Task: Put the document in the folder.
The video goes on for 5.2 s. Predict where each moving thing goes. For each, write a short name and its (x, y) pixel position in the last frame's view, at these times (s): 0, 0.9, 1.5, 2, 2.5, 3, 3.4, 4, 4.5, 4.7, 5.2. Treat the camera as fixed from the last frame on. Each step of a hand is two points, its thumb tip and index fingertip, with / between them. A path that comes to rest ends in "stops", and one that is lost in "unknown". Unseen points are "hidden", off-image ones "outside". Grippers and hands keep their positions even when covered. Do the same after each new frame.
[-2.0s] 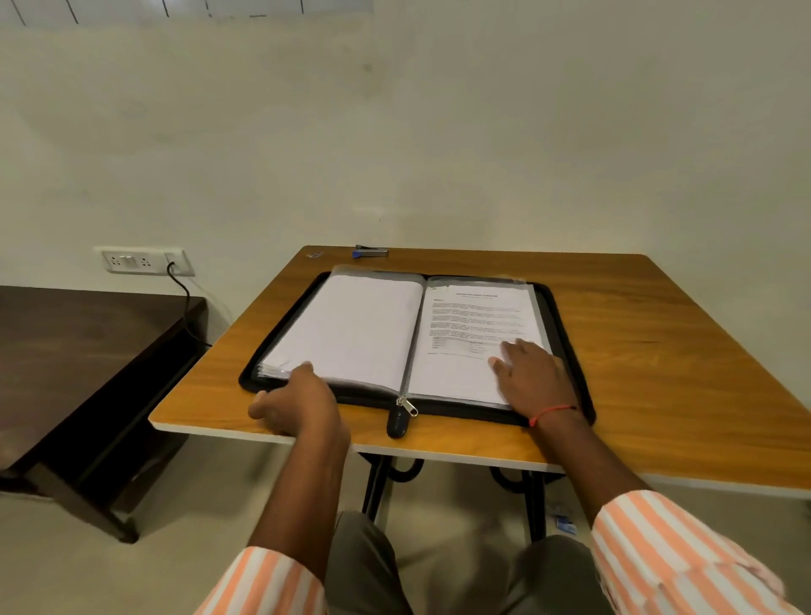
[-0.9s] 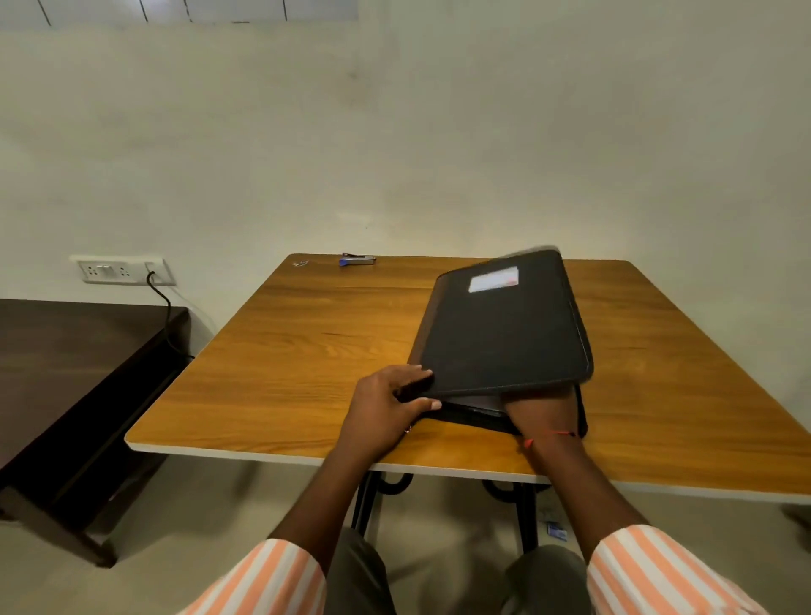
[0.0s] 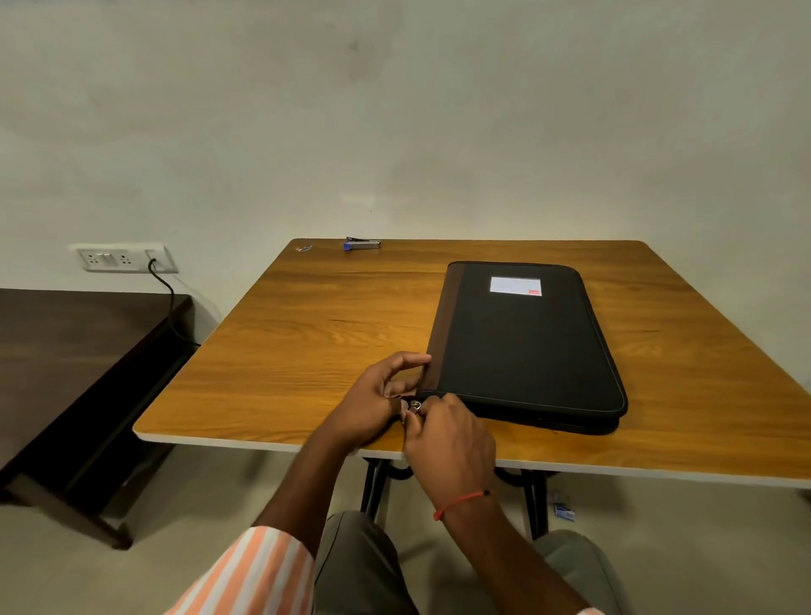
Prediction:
black zippered folder: (526, 342) (522, 343) (499, 335) (502, 333) (483, 339) (463, 343) (462, 333) (436, 333) (428, 329) stops
left hand: (398, 412)/(429, 360) (397, 403)/(414, 391) (370, 390)/(392, 376) (486, 399)/(497, 375) (424, 389)/(440, 373) (360, 370)/(382, 356) (493, 408)/(480, 362) (361, 379)/(378, 354) (508, 385)/(508, 350) (506, 384)/(509, 355) (507, 384)/(512, 357)
right hand: (408, 403)/(419, 408) (427, 402)/(430, 409) (546, 422)/(547, 436) (547, 427)/(550, 441) (556, 411)/(563, 423) (527, 388)/(532, 402) (514, 392)/(516, 406) (557, 392)/(558, 411) (553, 390)/(551, 398) (564, 384)/(563, 394) (563, 326)/(566, 328)

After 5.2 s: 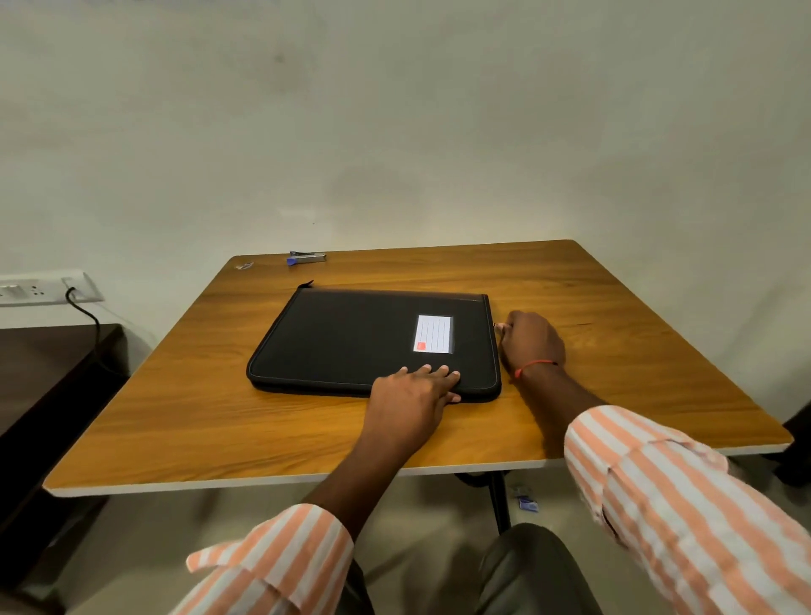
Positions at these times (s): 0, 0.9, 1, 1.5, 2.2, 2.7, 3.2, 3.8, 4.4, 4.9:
black zippered folder: (378, 340) (386, 339) (388, 339) (388, 341) (370, 351) (278, 341) (259, 336) (277, 340) stops
small blue and silver stapler: (305, 257) (305, 257) (305, 257) (305, 257) (305, 257) (305, 257) (305, 257) (305, 257) (291, 257) (276, 255)
left hand: (456, 389)/(459, 362) (465, 393)/(462, 367) (456, 386)/(456, 368) (412, 348)/(393, 322) (364, 345)/(341, 321) (266, 339)/(239, 324) (246, 335)/(220, 320) (288, 282)/(283, 276) (283, 269)/(286, 268) (276, 270)/(285, 268)
right hand: (507, 326)/(510, 328) (500, 297)/(506, 299) (499, 295)/(503, 300) (469, 331)/(503, 320) (410, 333)/(428, 320) (305, 335)/(325, 315) (284, 331)/(305, 312) (304, 284)/(317, 273) (286, 264)/(297, 252) (282, 262)/(285, 248)

